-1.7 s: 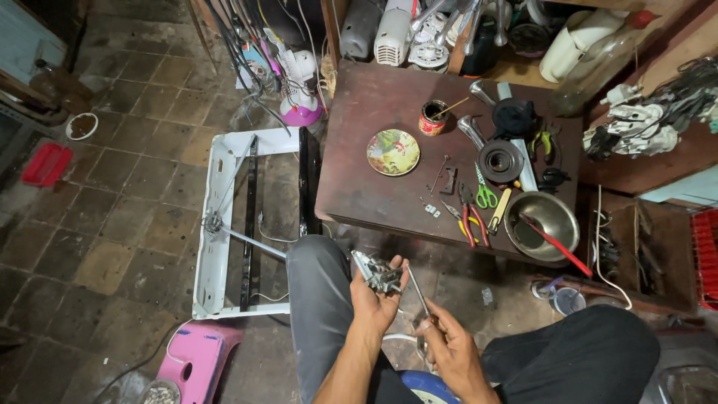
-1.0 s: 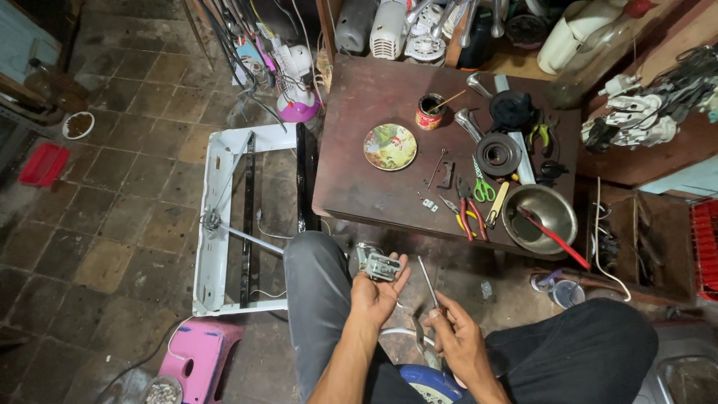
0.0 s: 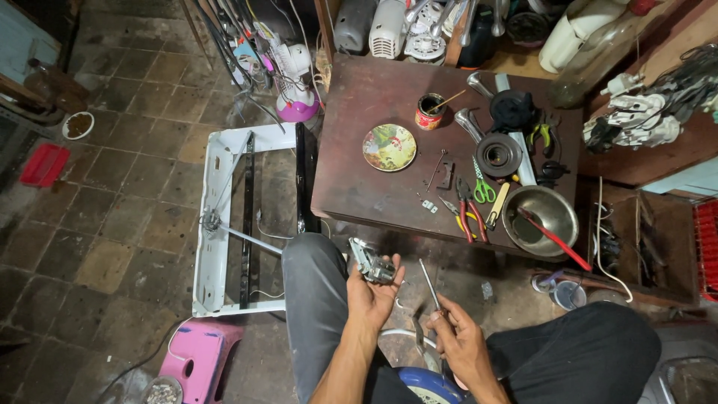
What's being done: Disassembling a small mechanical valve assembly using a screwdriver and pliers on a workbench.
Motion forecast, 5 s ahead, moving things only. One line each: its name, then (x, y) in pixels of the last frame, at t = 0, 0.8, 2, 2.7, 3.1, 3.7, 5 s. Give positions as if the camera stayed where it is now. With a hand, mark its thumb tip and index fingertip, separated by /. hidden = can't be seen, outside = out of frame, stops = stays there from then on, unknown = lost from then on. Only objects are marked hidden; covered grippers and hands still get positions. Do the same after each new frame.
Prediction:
metal gas valve assembly: (376, 266) (359, 261) (357, 260) (355, 258) (356, 256) (359, 257) (360, 250)
red-handled screwdriver: (438, 307) (426, 313) (388, 326) (380, 316) (383, 315) (385, 315) (382, 306)
left hand: (360, 259)/(376, 257) (344, 252)/(359, 248) (338, 250)/(355, 253) (334, 248)/(353, 251) (335, 246)/(353, 247) (337, 247)/(354, 244) (345, 247)/(357, 241)
right hand: (435, 315)/(438, 294) (423, 325)/(425, 300) (388, 335)/(383, 311) (380, 320)/(374, 302) (390, 316)/(379, 304) (389, 316)/(382, 302) (379, 311)/(379, 296)

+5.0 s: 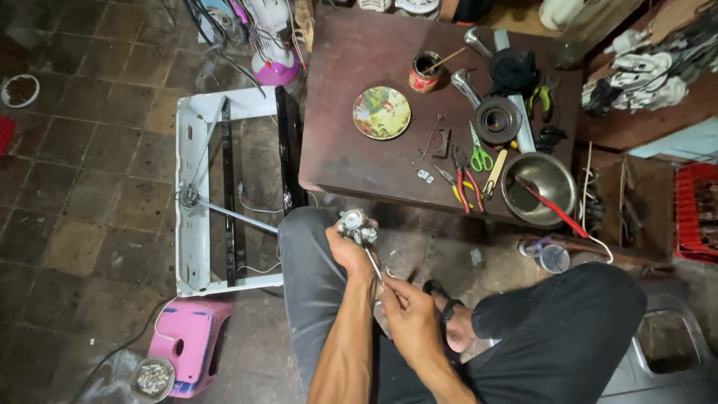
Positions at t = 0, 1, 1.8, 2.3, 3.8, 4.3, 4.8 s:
metal gas valve assembly: (357, 227) (356, 228) (356, 230) (354, 230) (406, 250) (414, 253) (417, 252)
red-handled screwdriver: (385, 285) (391, 284) (385, 289) (379, 280) (469, 253) (475, 252) (480, 246)
left hand: (342, 223)/(353, 217) (327, 217)/(355, 216) (335, 221)/(348, 223) (340, 224)/(346, 223) (391, 230)/(406, 242) (404, 237)/(416, 244) (420, 251)/(421, 248)
right hand: (382, 290)/(381, 274) (393, 287)/(386, 272) (388, 288)/(380, 276) (382, 289)/(376, 272) (444, 263)/(442, 264) (452, 261)/(445, 260) (460, 256)/(443, 255)

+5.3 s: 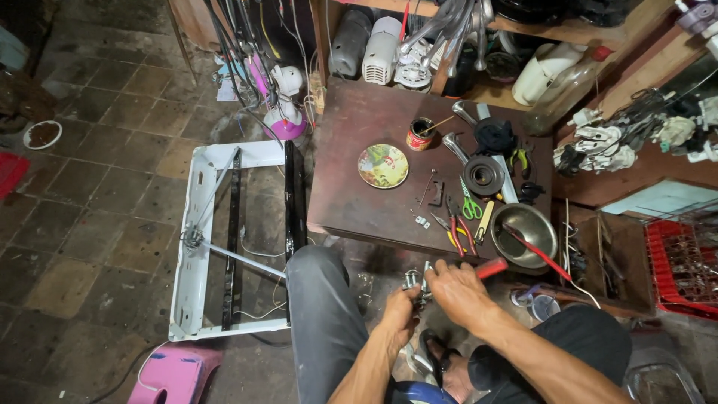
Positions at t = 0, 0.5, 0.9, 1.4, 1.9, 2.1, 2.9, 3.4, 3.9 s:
metal gas valve assembly: (416, 287) (413, 283) (404, 274) (395, 268) (385, 262) (407, 270) (414, 292) (416, 288) (424, 283)
red-handled screwdriver: (468, 276) (453, 288) (432, 284) (427, 269) (432, 250) (446, 283) (465, 322) (443, 308) (447, 306)
flat silver metal bracket: (426, 275) (419, 266) (414, 261) (402, 253) (387, 249) (413, 257) (415, 277) (428, 264) (447, 269)
left hand: (420, 288)/(419, 286) (414, 278)/(413, 278) (408, 276)/(403, 266) (396, 269)/(395, 263) (382, 261)/(387, 258) (401, 262)/(409, 264) (407, 277)/(426, 282) (412, 280)/(425, 282) (421, 279)/(429, 281)
right hand: (453, 288)/(435, 283) (426, 286)/(430, 281) (416, 283)/(418, 279) (414, 269)/(412, 272) (414, 223)/(414, 222) (421, 256)/(418, 258) (459, 278)/(448, 283) (422, 302)/(422, 293) (434, 298)/(432, 293)

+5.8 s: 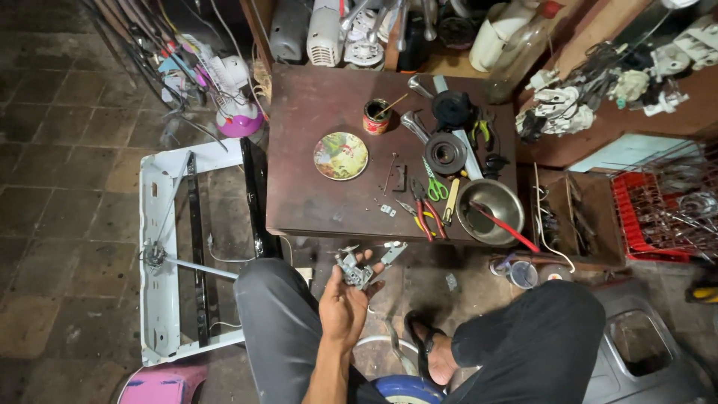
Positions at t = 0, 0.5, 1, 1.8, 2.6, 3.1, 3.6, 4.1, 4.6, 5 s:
metal gas valve assembly: (355, 270) (337, 269) (308, 270) (358, 293) (389, 300) (389, 309) (402, 301) (395, 309) (398, 306) (405, 296)
red-handled screwdriver: hidden (419, 282) (378, 224) (416, 333) (420, 295) (415, 298) (423, 314) (435, 327) (432, 317) (435, 308)
flat silver metal bracket: (393, 252) (363, 247) (334, 248) (347, 287) (387, 294) (388, 288) (336, 268) (338, 271) (333, 239) (326, 199)
left hand: (335, 267)/(359, 257) (320, 271)/(335, 254) (289, 270)/(308, 259) (351, 280)/(363, 281) (369, 273)/(379, 275) (386, 283)/(389, 288) (325, 261)/(334, 261) (325, 261)/(337, 253) (329, 231)/(332, 230) (322, 207)/(316, 198)

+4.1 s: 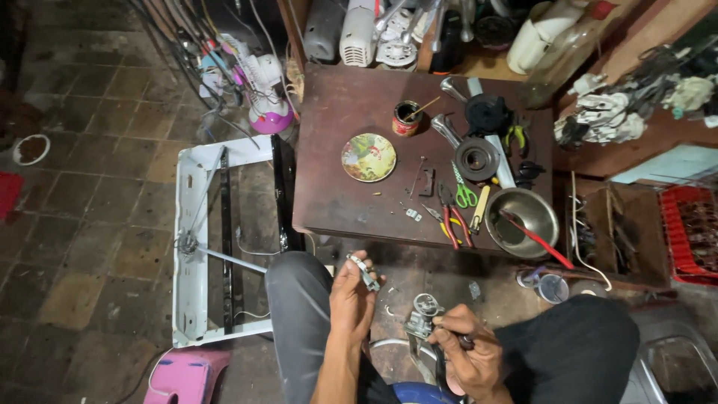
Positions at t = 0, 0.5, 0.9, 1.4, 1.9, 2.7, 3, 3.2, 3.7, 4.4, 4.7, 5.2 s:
metal gas valve assembly: (422, 316) (424, 313) (431, 303) (431, 308) (373, 298) (363, 292) (362, 285) (365, 284) (355, 274) (360, 277) (370, 281) (379, 286)
red-handled screwdriver: (462, 339) (459, 327) (461, 318) (482, 290) (430, 361) (399, 358) (394, 353) (395, 353) (377, 325) (404, 316) (416, 313) (437, 314)
flat silver metal bracket: (365, 273) (360, 240) (354, 199) stops
left hand: (352, 261)/(364, 254) (356, 231)/(360, 230) (350, 207)/(345, 197) (407, 274)/(446, 293) (343, 273)/(368, 289) (334, 273)/(360, 283) (351, 273)/(355, 274) (346, 267)/(358, 270) (344, 263)/(349, 265) (338, 267)/(350, 268) (352, 276)/(360, 276) (364, 280)/(373, 277)
right hand: (440, 331)/(435, 325) (435, 324)/(430, 318) (440, 313)/(437, 308) (458, 280)/(453, 274) (425, 372)/(421, 338) (401, 355)/(390, 350) (392, 342)/(384, 340) (393, 340)/(384, 340) (375, 324)/(379, 342) (407, 329)/(399, 310) (414, 326)/(412, 313) (423, 314)/(420, 309)

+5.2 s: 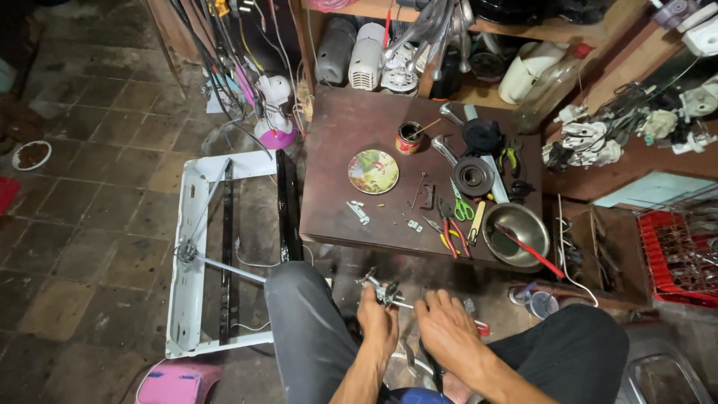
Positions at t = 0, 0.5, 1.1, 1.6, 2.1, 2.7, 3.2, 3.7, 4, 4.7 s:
metal gas valve assembly: (383, 291) (390, 286) (393, 285) (396, 286) (398, 286) (400, 282) (399, 280) (401, 267) (400, 265) (374, 283)
red-handled screwdriver: (440, 315) (454, 298) (453, 297) (455, 298) (459, 295) (457, 294) (457, 296) (460, 292) (458, 280) (435, 254)
left hand: (368, 285)/(376, 282) (388, 281)/(392, 281) (391, 280)/(393, 282) (392, 279)/(393, 285) (395, 279)/(395, 286) (393, 276)/(398, 277) (395, 275)/(398, 275) (400, 267)/(408, 266) (403, 266)/(413, 265) (362, 273)/(368, 276)
right hand: (426, 315)/(423, 311) (430, 300)/(429, 297) (436, 299)/(427, 296) (435, 296)/(426, 297) (436, 296)/(425, 295) (429, 294)/(424, 290) (435, 295)/(420, 286) (423, 284)/(417, 276) (418, 285)/(412, 273) (392, 226)/(395, 230)

